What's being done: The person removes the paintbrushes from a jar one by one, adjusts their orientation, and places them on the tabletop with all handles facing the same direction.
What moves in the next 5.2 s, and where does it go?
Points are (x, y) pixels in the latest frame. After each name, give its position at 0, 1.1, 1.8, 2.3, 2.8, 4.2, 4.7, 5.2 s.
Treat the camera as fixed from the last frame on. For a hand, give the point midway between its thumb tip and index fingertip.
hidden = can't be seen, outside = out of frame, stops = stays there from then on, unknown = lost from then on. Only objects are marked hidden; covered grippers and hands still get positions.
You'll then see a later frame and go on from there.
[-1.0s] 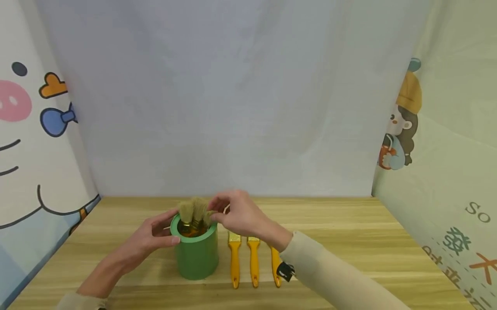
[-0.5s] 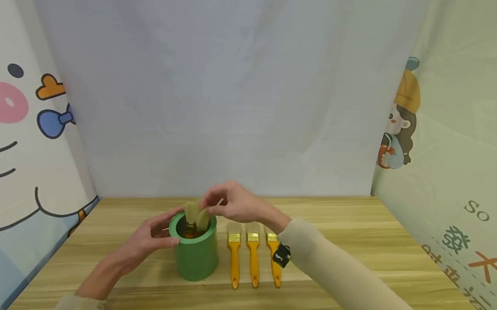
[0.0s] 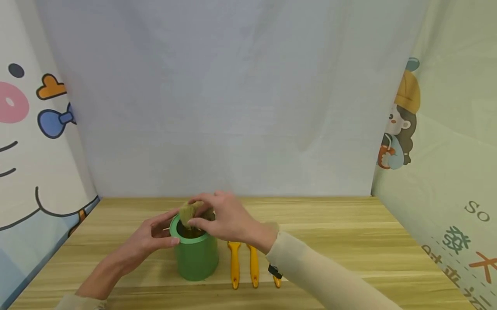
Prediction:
narrow yellow-handled paintbrush: (189, 224) (188, 221) (203, 212) (221, 182) (256, 199) (297, 246) (296, 250) (294, 251)
right hand: (190, 210) (186, 207) (201, 183) (219, 154) (248, 169) (287, 214) (286, 220) (283, 223)

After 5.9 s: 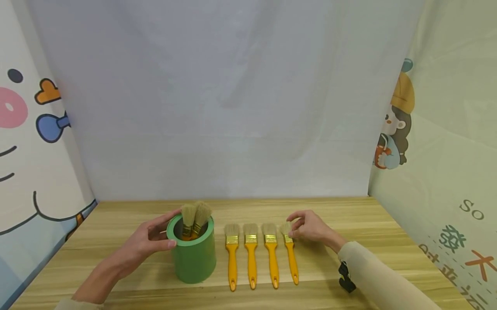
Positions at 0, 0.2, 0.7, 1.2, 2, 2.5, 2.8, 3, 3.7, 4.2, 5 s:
narrow yellow-handled paintbrush: (290, 251) (291, 251) (290, 252) (283, 233) stops
right hand: (282, 225) (282, 225) (283, 226) (274, 218) (211, 216) (199, 212) (195, 208) (191, 208) (191, 205) (191, 209) (187, 211)

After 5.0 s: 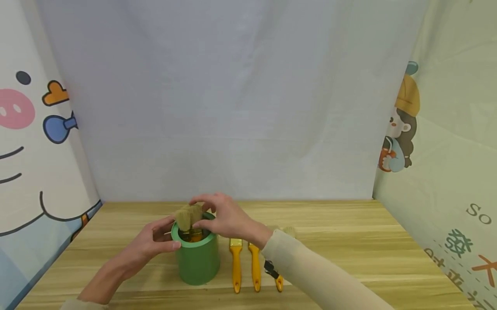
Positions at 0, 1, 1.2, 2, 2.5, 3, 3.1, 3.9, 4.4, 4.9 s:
wide yellow-handled paintbrush: (196, 232) (203, 224) (204, 219) (216, 193) (249, 206) (277, 227) (283, 230) (313, 247) (316, 251) (314, 252)
right hand: (192, 212) (197, 196) (200, 189) (217, 161) (247, 173) (273, 193) (277, 196) (303, 214) (306, 220) (302, 223)

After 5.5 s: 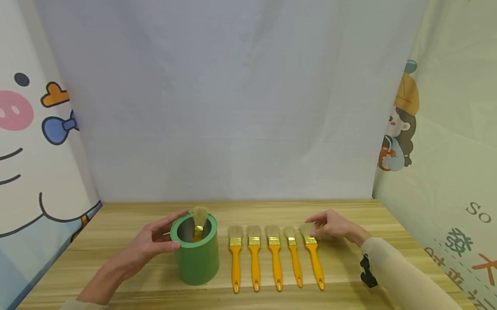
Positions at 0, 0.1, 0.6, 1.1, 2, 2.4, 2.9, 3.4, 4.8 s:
wide yellow-handled paintbrush: (313, 252) (313, 252) (313, 253) (313, 253) (310, 236) stops
right hand: (301, 224) (301, 225) (301, 226) (301, 225) (270, 212) (233, 211) (205, 210) (195, 214) (190, 217)

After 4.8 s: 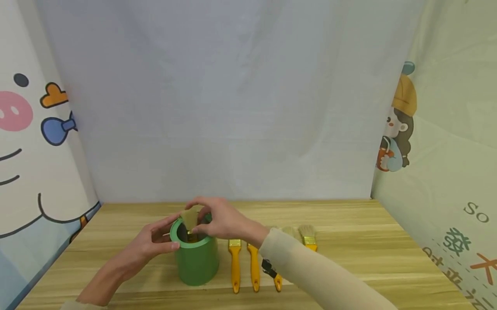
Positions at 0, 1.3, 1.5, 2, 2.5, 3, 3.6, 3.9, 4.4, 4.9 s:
narrow yellow-handled paintbrush: (192, 234) (201, 213) (202, 206) (210, 191) (228, 205) (247, 226) (263, 241) (273, 244) (293, 242) (317, 240)
right hand: (190, 217) (199, 185) (202, 178) (213, 162) (228, 176) (244, 196) (257, 209) (267, 210) (287, 209) (309, 209)

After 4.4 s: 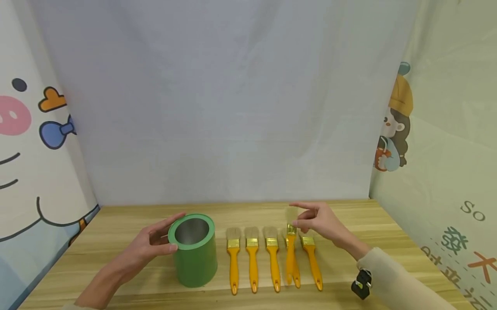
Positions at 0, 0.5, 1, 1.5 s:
narrow yellow-handled paintbrush: (291, 243) (315, 241) (330, 251) (331, 253)
right hand: (285, 210) (307, 210) (319, 220) (317, 225)

